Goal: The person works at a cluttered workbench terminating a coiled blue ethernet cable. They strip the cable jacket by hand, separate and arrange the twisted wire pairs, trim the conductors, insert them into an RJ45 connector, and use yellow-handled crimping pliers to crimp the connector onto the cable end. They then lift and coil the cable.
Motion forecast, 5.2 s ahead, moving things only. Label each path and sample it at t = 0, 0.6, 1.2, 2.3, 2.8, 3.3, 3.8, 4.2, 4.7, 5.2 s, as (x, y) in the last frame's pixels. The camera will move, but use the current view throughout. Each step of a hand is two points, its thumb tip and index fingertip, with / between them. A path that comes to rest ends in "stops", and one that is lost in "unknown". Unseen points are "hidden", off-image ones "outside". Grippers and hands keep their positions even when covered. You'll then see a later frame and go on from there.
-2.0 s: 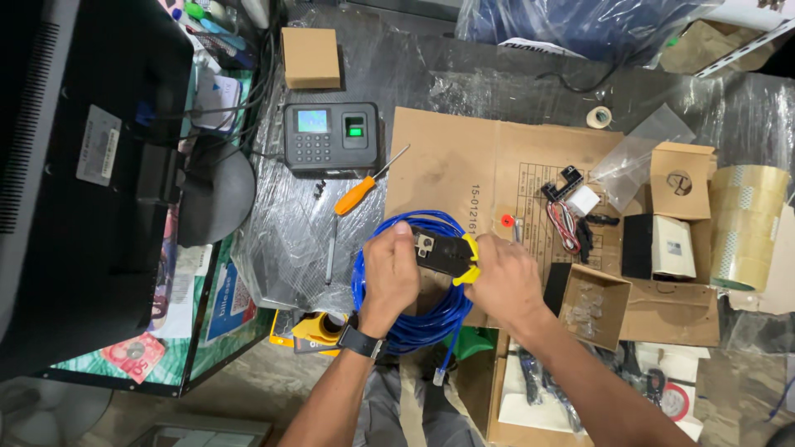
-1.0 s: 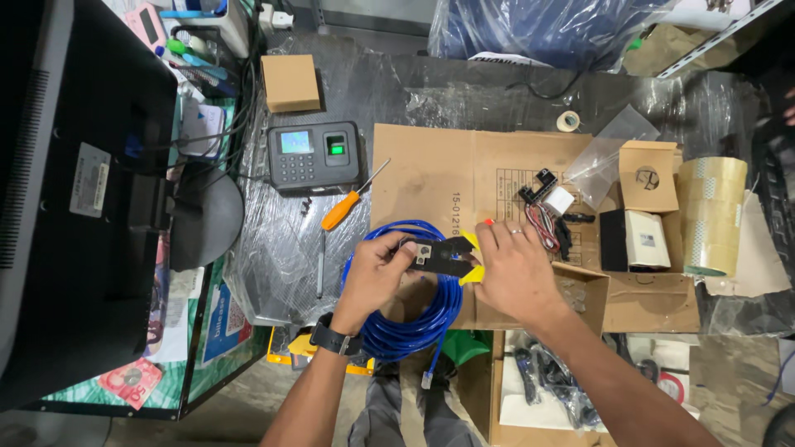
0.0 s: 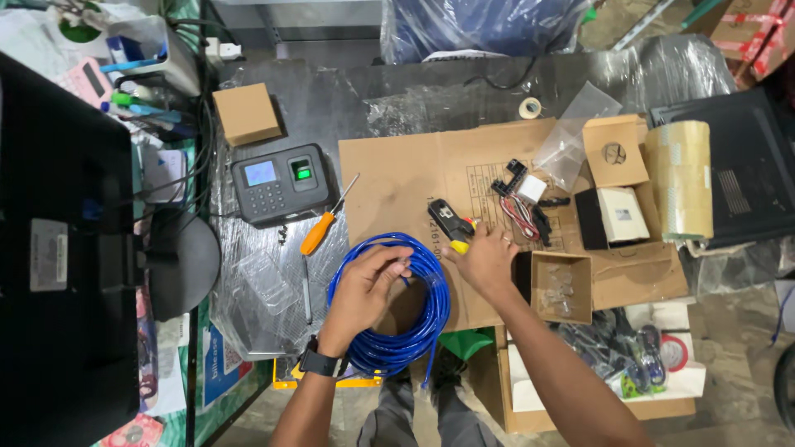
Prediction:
large coiled blue ethernet cable: (389, 302) (422, 318) outside outside outside outside outside outside outside outside
left hand: (402, 265)/(410, 253) (399, 305)/(408, 292) outside outside outside outside outside outside outside outside
right hand: (437, 247)/(481, 216) (444, 297)/(471, 270) outside outside outside outside outside outside outside outside

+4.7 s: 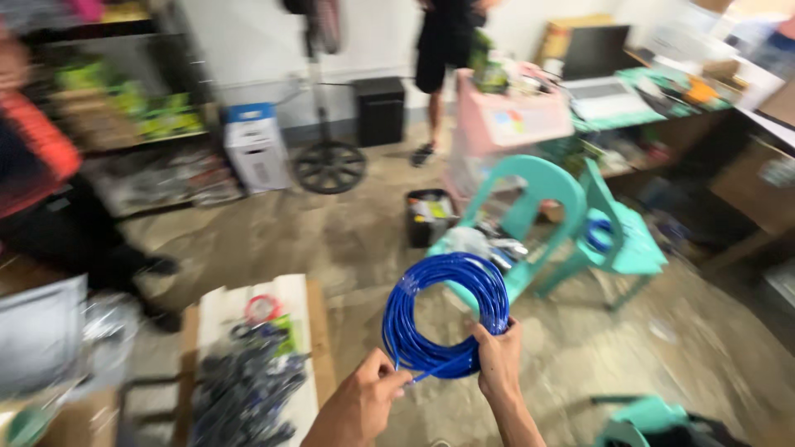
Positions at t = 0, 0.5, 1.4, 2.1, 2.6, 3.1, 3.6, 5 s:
large coiled blue ethernet cable: (446, 315) (576, 306) (640, 233) (725, 216) (776, 193) (734, 138) (706, 130) (712, 174)
left hand: (399, 396)/(412, 380) (517, 334)/(525, 332) (579, 199)/(592, 197) (679, 194)/(678, 194) (742, 193)/(749, 189) (737, 150)/(729, 146) (735, 144)/(727, 144) (778, 183)/(774, 159)
right hand: (469, 321)/(497, 309) (589, 327)/(619, 337) (642, 267)/(663, 286) (728, 250)/(749, 264) (785, 219)/outside (741, 153)/(748, 154) (705, 134)/(710, 131) (679, 168)/(662, 168)

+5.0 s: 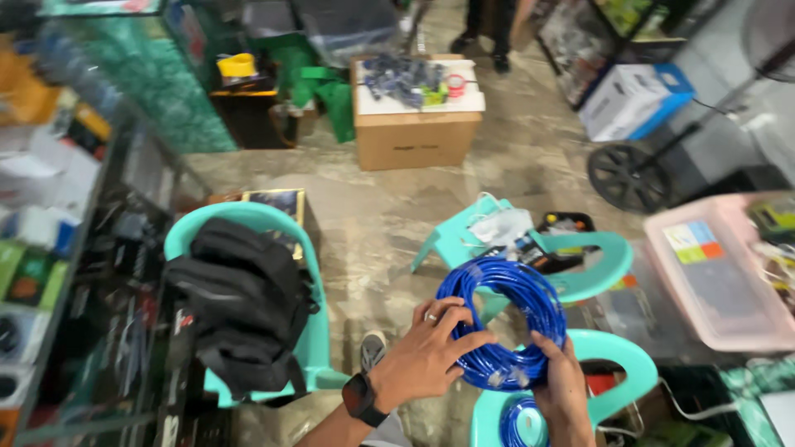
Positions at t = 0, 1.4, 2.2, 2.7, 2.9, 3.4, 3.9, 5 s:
large coiled blue ethernet cable: (501, 323) outside outside outside outside outside outside outside
left hand: (460, 375)/(491, 338) outside outside outside outside outside outside outside
right hand: (537, 337)/(544, 325) outside outside outside outside outside outside outside

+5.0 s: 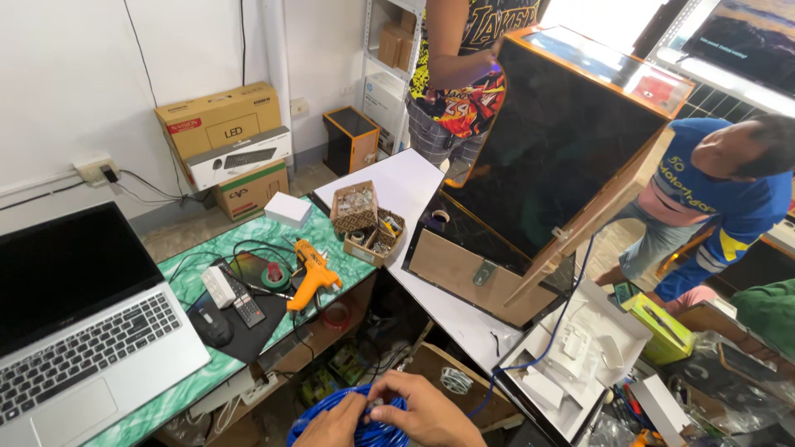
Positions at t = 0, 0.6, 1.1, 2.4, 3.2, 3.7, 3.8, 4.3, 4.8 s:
large coiled blue ethernet cable: (350, 425) (344, 419) (368, 420) (455, 271) (435, 270) (393, 271) (391, 279) (405, 359) (438, 438)
left hand: (364, 422)/(364, 402) outside/(360, 394) outside/(355, 392) (452, 149)/(449, 166) (439, 166)/(451, 189) (387, 260)/(379, 258) (390, 270)/(382, 270) (402, 317)/(386, 316) (433, 430)/(417, 418)
right hand: (374, 415)/(375, 402) (356, 401)/(361, 390) (368, 432)/(361, 377) (458, 292)/(484, 265) (434, 287)/(466, 263) (399, 299)/(403, 259) (397, 305)/(394, 270) (429, 380)/(404, 327) outside/(429, 407)

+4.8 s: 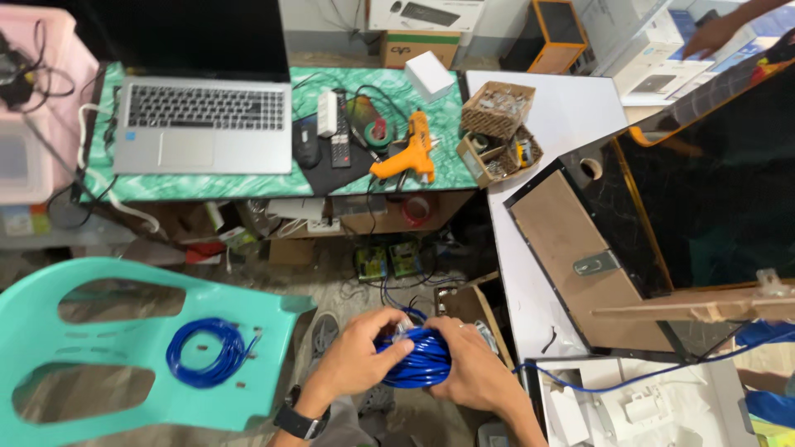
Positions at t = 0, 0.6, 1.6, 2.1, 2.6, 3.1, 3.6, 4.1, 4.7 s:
large coiled blue ethernet cable: (414, 355) outside outside outside outside outside outside outside outside
left hand: (411, 344)/(406, 324) outside/(270, 435) outside outside outside outside outside outside outside
right hand: (433, 388)/(426, 325) outside/(305, 422) outside outside outside outside outside outside outside

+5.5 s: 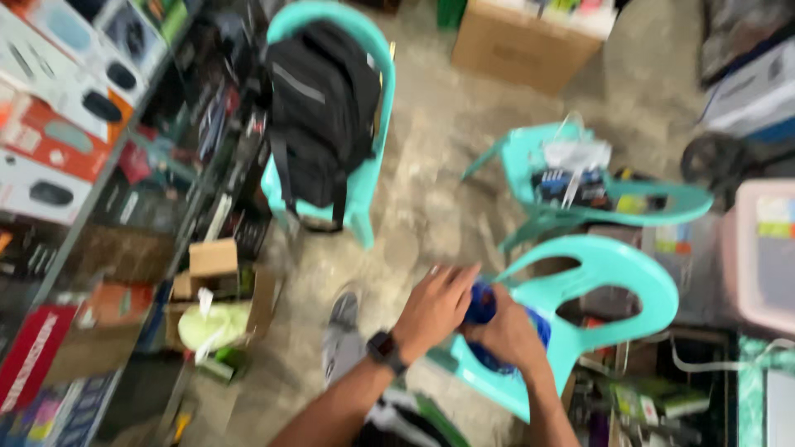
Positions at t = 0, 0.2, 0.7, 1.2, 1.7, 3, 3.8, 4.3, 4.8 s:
large coiled blue ethernet cable: (487, 320) (482, 313) (440, 269) (416, 292) (384, 408) outside (425, 298) (462, 163) (509, 62)
left hand: (470, 291)/(479, 267) (482, 299)/(482, 267) (449, 263)/(452, 246) (420, 262)/(419, 255) (403, 384)/(422, 386) outside (425, 294)/(423, 283) (467, 171)/(467, 160) (525, 60)/(515, 53)
right hand: (461, 329)/(486, 299) (459, 338)/(486, 315) (416, 295)/(442, 293) (382, 283)/(407, 292) (351, 391)/(362, 408) outside (387, 313)/(417, 308) (448, 183)/(465, 173) (510, 89)/(515, 67)

